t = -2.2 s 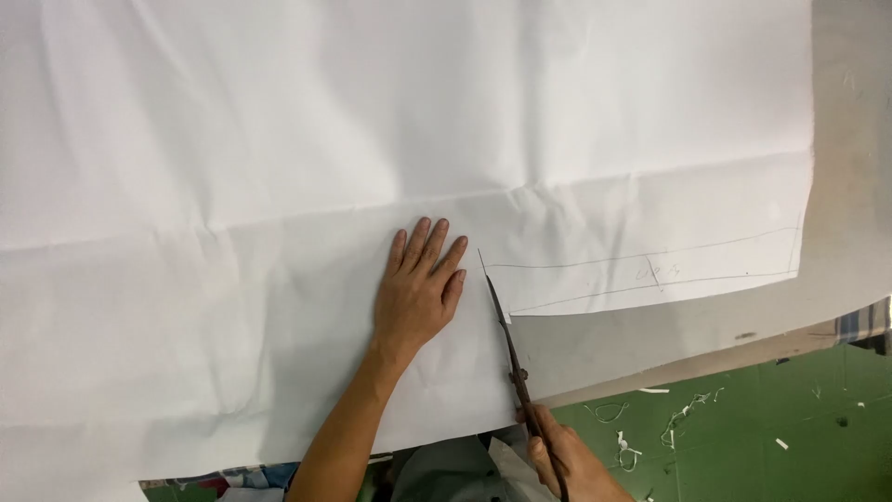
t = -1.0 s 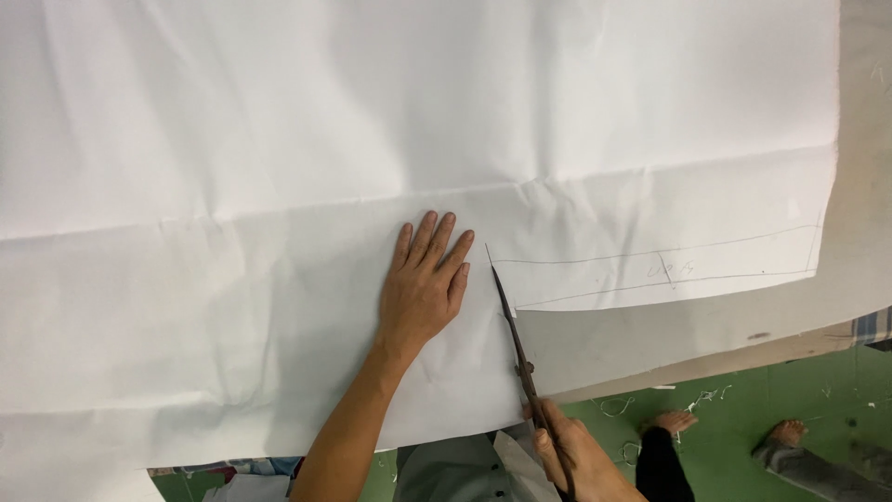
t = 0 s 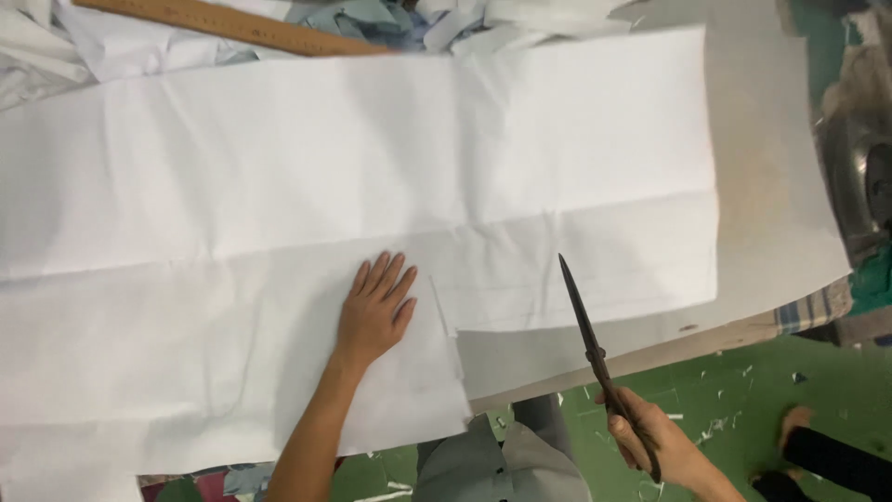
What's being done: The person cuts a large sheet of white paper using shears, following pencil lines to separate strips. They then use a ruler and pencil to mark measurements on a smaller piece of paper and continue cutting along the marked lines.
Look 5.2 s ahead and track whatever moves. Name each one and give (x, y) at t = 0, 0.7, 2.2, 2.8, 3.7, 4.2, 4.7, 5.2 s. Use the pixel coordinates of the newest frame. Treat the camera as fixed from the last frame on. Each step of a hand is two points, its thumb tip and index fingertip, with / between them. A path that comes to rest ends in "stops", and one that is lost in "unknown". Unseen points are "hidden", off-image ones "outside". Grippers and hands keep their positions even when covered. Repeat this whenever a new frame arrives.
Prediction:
large dark metal shears: (595, 354) (678, 276) (785, 266) (799, 255) (736, 280) (727, 279) stops
left hand: (414, 297)/(415, 269) (439, 303)/(395, 284) (683, 315)/(645, 309) (735, 365)/(674, 354) (635, 320)/(593, 322) stops
right hand: (611, 416)/(588, 406) (710, 319)/(718, 321) (853, 267)/(842, 280) (868, 250)/(846, 264) (806, 291)/(772, 290) (795, 291)/(769, 291) (791, 289)/(772, 285) (789, 290)/(786, 289)

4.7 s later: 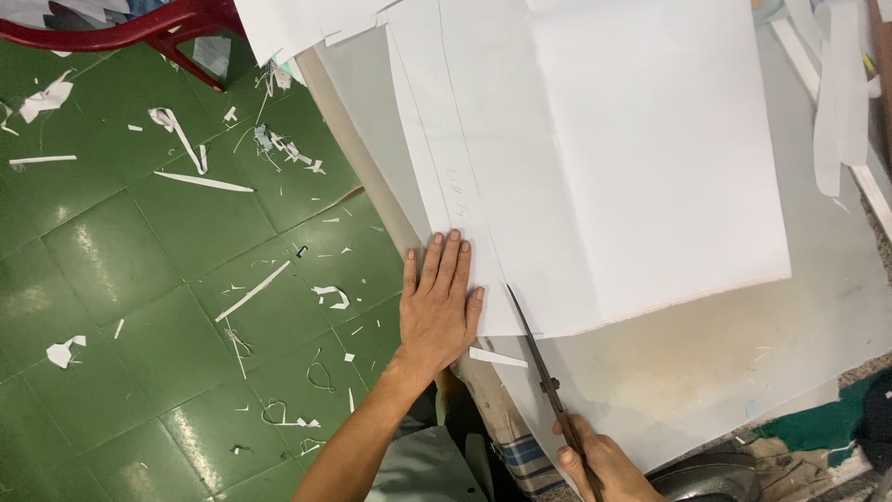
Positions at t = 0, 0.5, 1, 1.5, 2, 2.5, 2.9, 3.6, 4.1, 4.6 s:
large dark metal shears: (549, 385) (547, 388) (535, 353) (530, 349) (529, 347) (512, 289) (510, 286) (502, 251) (499, 251) (496, 241)
left hand: (483, 288)/(467, 241) (482, 288)/(467, 242) (482, 290)/(467, 243) (468, 231)/(456, 182) (469, 231)/(456, 181) (467, 229)/(454, 181) (468, 230)/(453, 181) (456, 212)/(447, 169) (446, 98)/(443, 49) (446, 93)/(441, 44)
right hand: (561, 443)/(549, 436) (556, 444)/(549, 449) (541, 408)/(527, 405) (539, 403)/(524, 399) (529, 398)/(522, 410) (510, 334)/(497, 318) (506, 330)/(498, 322) (496, 289)/(510, 290) (495, 295)/(487, 312) (491, 277)/(490, 279)

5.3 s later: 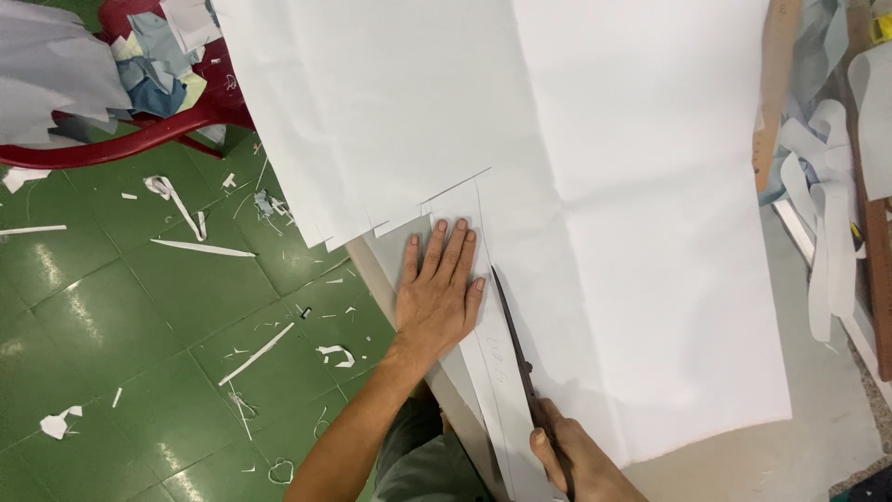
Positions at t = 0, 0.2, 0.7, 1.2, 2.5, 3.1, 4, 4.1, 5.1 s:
large dark metal shears: (525, 370) (522, 359) (521, 356) (519, 358) (503, 310) (501, 312) (499, 291) (522, 327) (645, 488)
curved white paper pattern strip: (492, 342) (492, 342) (492, 342) (492, 342) (492, 342) (492, 342) (492, 342) (492, 342) (507, 461)
left hand: (483, 280)/(472, 230) (483, 281)/(471, 231) (483, 280)/(473, 231) (484, 279)/(472, 230) (472, 241)/(464, 190) (472, 241)/(463, 189) (469, 240)/(461, 189) (464, 237)/(460, 188) (540, 490)/(541, 471)
right hand: (524, 424)/(512, 433) (519, 415)/(511, 429) (521, 410)/(510, 413) (515, 411)/(509, 418) (495, 360)/(498, 383) (491, 361)/(485, 373) (497, 347)/(498, 368) (523, 390)/(514, 389) outside

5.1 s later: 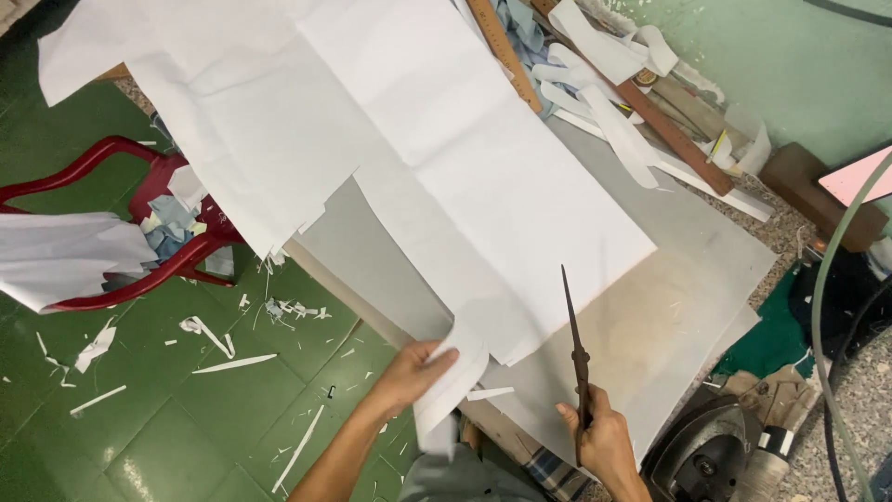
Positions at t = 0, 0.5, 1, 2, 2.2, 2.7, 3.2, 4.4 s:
large dark metal shears: (580, 357) (583, 377) (585, 393) (521, 428) (511, 420) (507, 416) (511, 418) (490, 383)
curved white paper pattern strip: (453, 370) (409, 276) (408, 277) (408, 277) (408, 277) (408, 277) (408, 277) (413, 298)
short white paper offcut: (489, 393) (489, 393) (560, 488) (539, 496) (539, 496) (539, 496) (539, 496) hidden
left hand: (456, 355)/(465, 353) (372, 244)/(333, 235) (513, 417)/(516, 403) (437, 349)/(424, 317) (437, 349)/(425, 317) (437, 348)/(424, 316) (436, 347)/(424, 316) (424, 344)/(411, 313)
right hand: (562, 409)/(581, 391) (567, 428)/(582, 415) (575, 447)/(583, 437) (541, 478)/(533, 465) (522, 467)/(522, 441) (516, 459)/(515, 460) (524, 462)/(521, 466) (493, 425)/(510, 408)

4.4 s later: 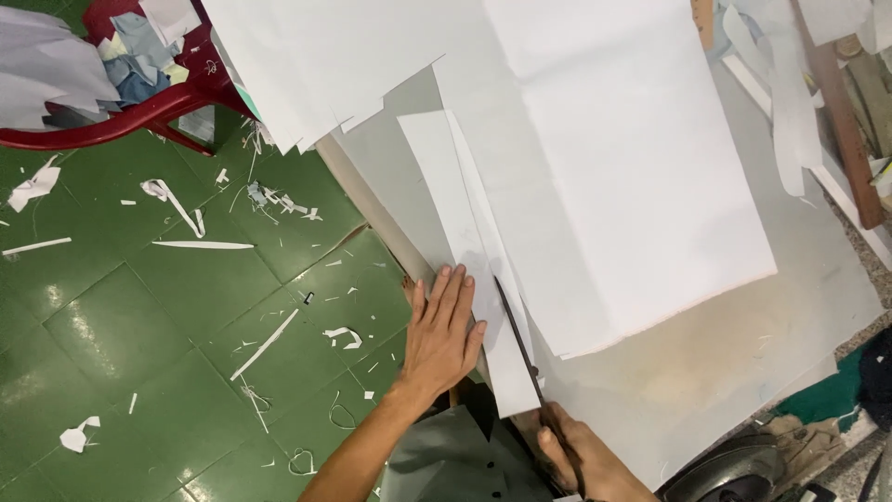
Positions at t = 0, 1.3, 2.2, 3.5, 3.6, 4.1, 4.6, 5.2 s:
large dark metal shears: (532, 372) (519, 353) (506, 314) (489, 265) (490, 267) (483, 241) (511, 251) (721, 378)
curved white paper pattern strip: (470, 255) (477, 282) (475, 282) (475, 277) (474, 276) (473, 272) (475, 278) (462, 253)
left hand: (482, 321)/(471, 278) (483, 296)/(470, 248) (461, 239)/(451, 197) (453, 209)/(444, 162) (453, 208)/(445, 161) (452, 208)/(445, 161) (463, 208)/(447, 157) (478, 273)/(455, 213)
right hand: (537, 427)/(545, 401) (519, 406)/(512, 406) (509, 367)/(497, 389) (485, 315)/(481, 326) (482, 319)/(490, 342) (480, 294)/(487, 320) (499, 312)/(502, 323) (666, 393)/(668, 391)

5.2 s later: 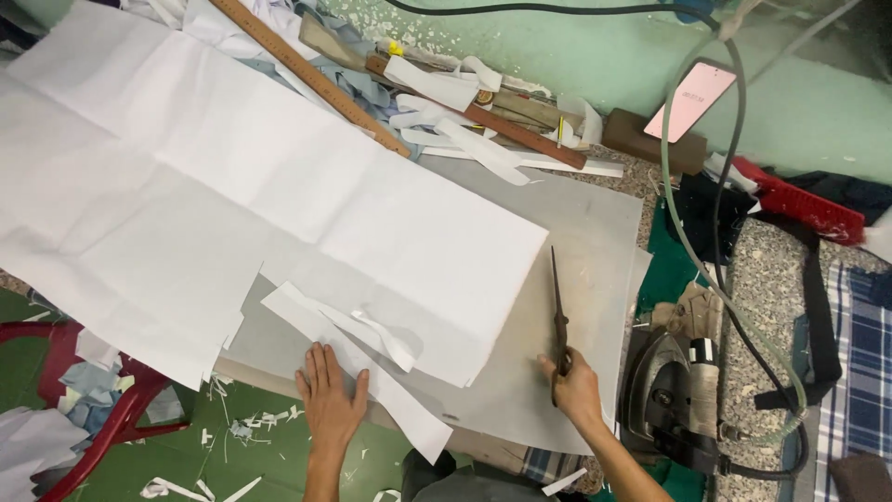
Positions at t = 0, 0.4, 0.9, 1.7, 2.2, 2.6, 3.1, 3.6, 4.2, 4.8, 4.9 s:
large dark metal shears: (560, 321) (586, 304) stops
curved white paper pattern strip: (362, 365) (365, 369) (335, 364) (210, 342) (346, 378) (355, 354) (344, 352) (326, 355) (336, 354) (325, 351) (326, 350)
left hand: (364, 373)/(325, 347) (381, 389)/(337, 348) (332, 379)/(323, 360) (194, 344)/(202, 332) (313, 364)/(321, 351) (321, 357)/(323, 350) (292, 345)/(303, 337) (306, 391)/(298, 354) (342, 405)/(348, 363) (347, 412)/(354, 368) (347, 411)/(356, 369)
right hand: (541, 356)/(556, 352) (566, 339)/(585, 314) (512, 344)/(519, 323) (244, 416)/(283, 387) (369, 405)/(387, 388) (403, 363)/(394, 356) (378, 392)/(369, 368) (345, 403)/(352, 371) (343, 429)/(369, 387) (369, 406)/(377, 394) (367, 403)/(374, 387)

